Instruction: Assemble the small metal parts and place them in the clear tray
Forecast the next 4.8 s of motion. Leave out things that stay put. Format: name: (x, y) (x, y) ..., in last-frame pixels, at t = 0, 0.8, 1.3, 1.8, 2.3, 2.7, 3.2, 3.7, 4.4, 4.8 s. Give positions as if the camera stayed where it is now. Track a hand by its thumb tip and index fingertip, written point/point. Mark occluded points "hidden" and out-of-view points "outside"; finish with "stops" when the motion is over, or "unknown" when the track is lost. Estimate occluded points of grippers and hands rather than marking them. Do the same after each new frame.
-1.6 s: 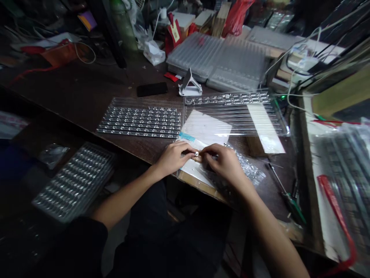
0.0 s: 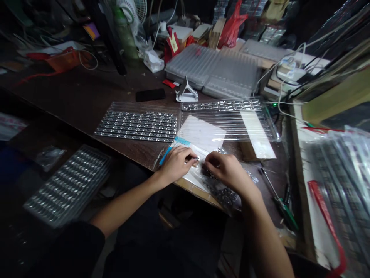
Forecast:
small shiny metal part: (198, 158) (167, 117) (172, 111) hidden hidden hidden hidden hidden hidden hidden
small shiny metal part: hidden hidden hidden hidden hidden (214, 116) (192, 157) (191, 156) (185, 154) (200, 157)
left hand: (196, 160)/(195, 159) (166, 118)/(170, 116) (171, 111)/(173, 110) (172, 109)/(175, 111) (227, 107)/(225, 107) (213, 117)/(213, 117) (191, 156)/(191, 155) (190, 154)/(189, 154) (182, 154)/(185, 152) (198, 156)/(197, 156)
right hand: (207, 162)/(205, 163) (191, 161)/(186, 160) (193, 159)/(190, 161) (207, 163)/(203, 160) (215, 168)/(212, 170) (216, 159)/(210, 160) (207, 157)/(199, 156) (200, 158)/(194, 157) (194, 160)/(186, 158) (205, 166)/(205, 163)

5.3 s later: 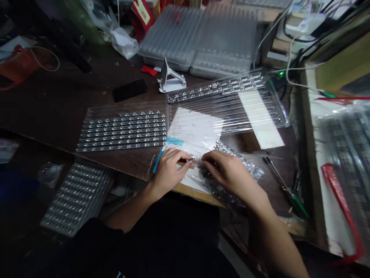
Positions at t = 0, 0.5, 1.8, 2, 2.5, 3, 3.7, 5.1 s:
small shiny metal part: (193, 158) (193, 159) (154, 110) hidden hidden hidden hidden hidden
small shiny metal part: hidden hidden hidden hidden (231, 88) (186, 159) (186, 159) (179, 152)
left hand: (190, 161)/(190, 161) (192, 160)/(191, 162) (153, 109)/(155, 109) (183, 99)/(185, 98) (231, 90)/(229, 88) (185, 159)/(184, 158) (185, 160)/(186, 159) (176, 154)/(177, 151)
right hand: (205, 162)/(201, 163) (203, 159)/(194, 160) (204, 168)/(201, 164) (205, 168)/(204, 171) (203, 170)/(200, 172) (204, 155)/(199, 156) (198, 160)/(191, 161) (192, 157)/(188, 159)

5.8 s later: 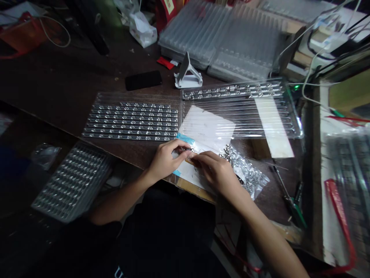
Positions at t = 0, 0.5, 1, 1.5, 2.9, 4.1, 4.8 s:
small shiny metal part: (191, 151) (191, 151) (195, 156) (196, 159) (206, 159) (168, 102) hidden
left hand: (190, 151)/(190, 148) (190, 152)/(191, 148) (192, 153)/(192, 151) (195, 159)/(196, 158) (202, 160)/(203, 160) (167, 103)/(168, 100) (172, 100)/(172, 99)
right hand: (201, 161)/(189, 156) (199, 163)/(191, 158) (197, 171)/(196, 170) (211, 158)/(205, 158) (225, 162)/(220, 162) (198, 164)/(188, 160) (218, 165)/(215, 166)

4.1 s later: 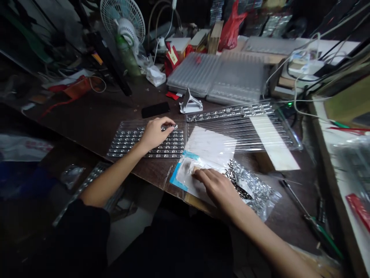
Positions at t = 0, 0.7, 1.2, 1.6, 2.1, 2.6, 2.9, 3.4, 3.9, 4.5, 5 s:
small shiny metal part: hidden hidden hidden (247, 113) (222, 147) (202, 173) (202, 175) (193, 171) (208, 173) (204, 168) (182, 123)
left hand: (174, 126)/(175, 124) (179, 124)/(178, 123) (250, 113)/(249, 111) (247, 115)/(244, 114) (217, 148)/(221, 146) (201, 175)/(202, 173) (202, 175)/(204, 174) (190, 173)/(192, 169) (207, 175)/(207, 174) (201, 170)/(202, 171) (181, 123)/(181, 123)
right hand: (203, 178)/(194, 175) (222, 180)/(221, 182) (223, 170)/(220, 174) (225, 169)/(221, 169) (229, 166)/(224, 165) (221, 166)/(215, 165) (214, 171)/(207, 170) (202, 178)/(197, 175) (218, 175)/(219, 178) (215, 170)/(209, 171) (205, 178)/(196, 175)

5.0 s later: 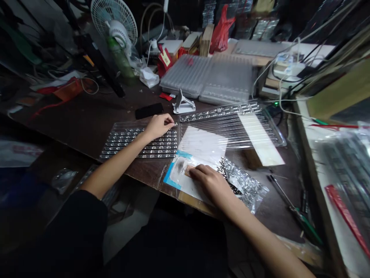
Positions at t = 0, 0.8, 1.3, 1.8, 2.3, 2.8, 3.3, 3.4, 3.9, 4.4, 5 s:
small shiny metal part: hidden hidden hidden (253, 113) (194, 171) (194, 173) (186, 169) (186, 168) (201, 172) (201, 170) (175, 128)
left hand: (174, 124)/(174, 123) (174, 128)/(173, 128) (220, 114)/(222, 115) (251, 113)/(250, 112) (192, 169)/(194, 168) (194, 173)/(194, 172) (183, 171)/(184, 168) (185, 169)/(186, 167) (200, 172)/(200, 172) (198, 172)/(198, 173) (172, 127)/(175, 126)
right hand: (197, 176)/(189, 173) (211, 178)/(210, 175) (220, 177)/(215, 182) (217, 175)/(214, 177) (216, 169)/(210, 170) (204, 172)/(199, 173) (194, 176)/(190, 176) (196, 176)/(192, 173) (209, 178)/(209, 181) (211, 168)/(205, 168) (197, 175)/(191, 174)

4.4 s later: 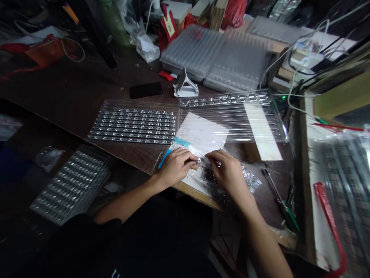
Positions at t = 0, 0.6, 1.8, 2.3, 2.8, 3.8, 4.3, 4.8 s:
small shiny metal part: (199, 160) (174, 113) hidden hidden hidden hidden hidden hidden
small shiny metal part: hidden hidden hidden (272, 100) (191, 151) (191, 162) (185, 159) (198, 161)
left hand: (195, 161)/(196, 162) (171, 112)/(175, 110) (257, 101)/(262, 102) (273, 101)/(272, 99) (192, 149)/(193, 148) (191, 161)/(191, 161) (183, 161)/(185, 158) (196, 161)/(196, 161)
right hand: (210, 158)/(203, 158) (194, 164)/(188, 163) (210, 167)/(205, 166) (220, 160)/(209, 155) (212, 161)/(205, 158) (203, 162)/(195, 161) (192, 164)/(188, 163) (205, 168)/(204, 168)

